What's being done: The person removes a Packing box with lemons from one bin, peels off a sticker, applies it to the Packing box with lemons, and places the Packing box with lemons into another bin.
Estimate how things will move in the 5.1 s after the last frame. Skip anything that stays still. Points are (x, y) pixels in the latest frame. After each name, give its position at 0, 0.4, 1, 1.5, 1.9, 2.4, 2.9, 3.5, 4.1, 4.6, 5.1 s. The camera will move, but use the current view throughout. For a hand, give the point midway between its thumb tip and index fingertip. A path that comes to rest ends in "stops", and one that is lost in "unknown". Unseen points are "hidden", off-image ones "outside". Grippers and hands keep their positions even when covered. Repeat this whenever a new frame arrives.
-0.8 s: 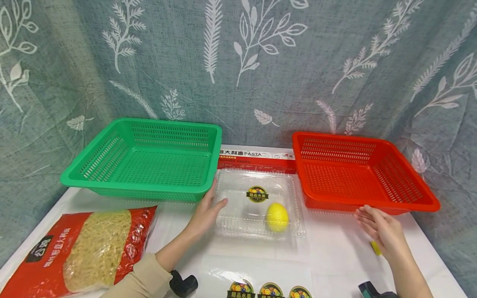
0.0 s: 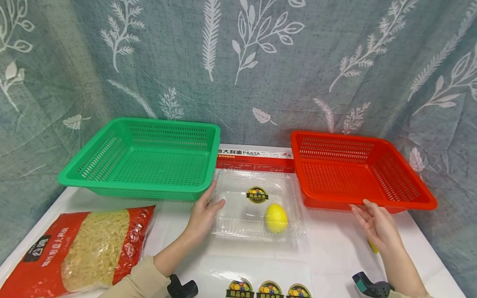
clear plastic packing box with a lemon and sticker: (257, 203) (257, 204) (257, 207) (258, 212) (257, 216) (255, 216) (257, 207) (267, 191) (289, 174) (303, 161) (320, 156)
left hand: (211, 189) (210, 188) (209, 191) (208, 193) (207, 196) (202, 194) (203, 186) (214, 170) (237, 153) (251, 144) (270, 140)

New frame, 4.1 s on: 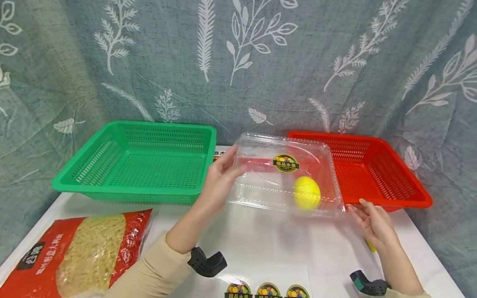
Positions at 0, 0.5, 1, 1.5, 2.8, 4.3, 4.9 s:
clear plastic packing box with a lemon and sticker: (285, 174) (299, 161) (315, 156) (328, 157) (343, 172) stops
left hand: (232, 154) (247, 145) (265, 141) (278, 141) (303, 157) (316, 177) (320, 177)

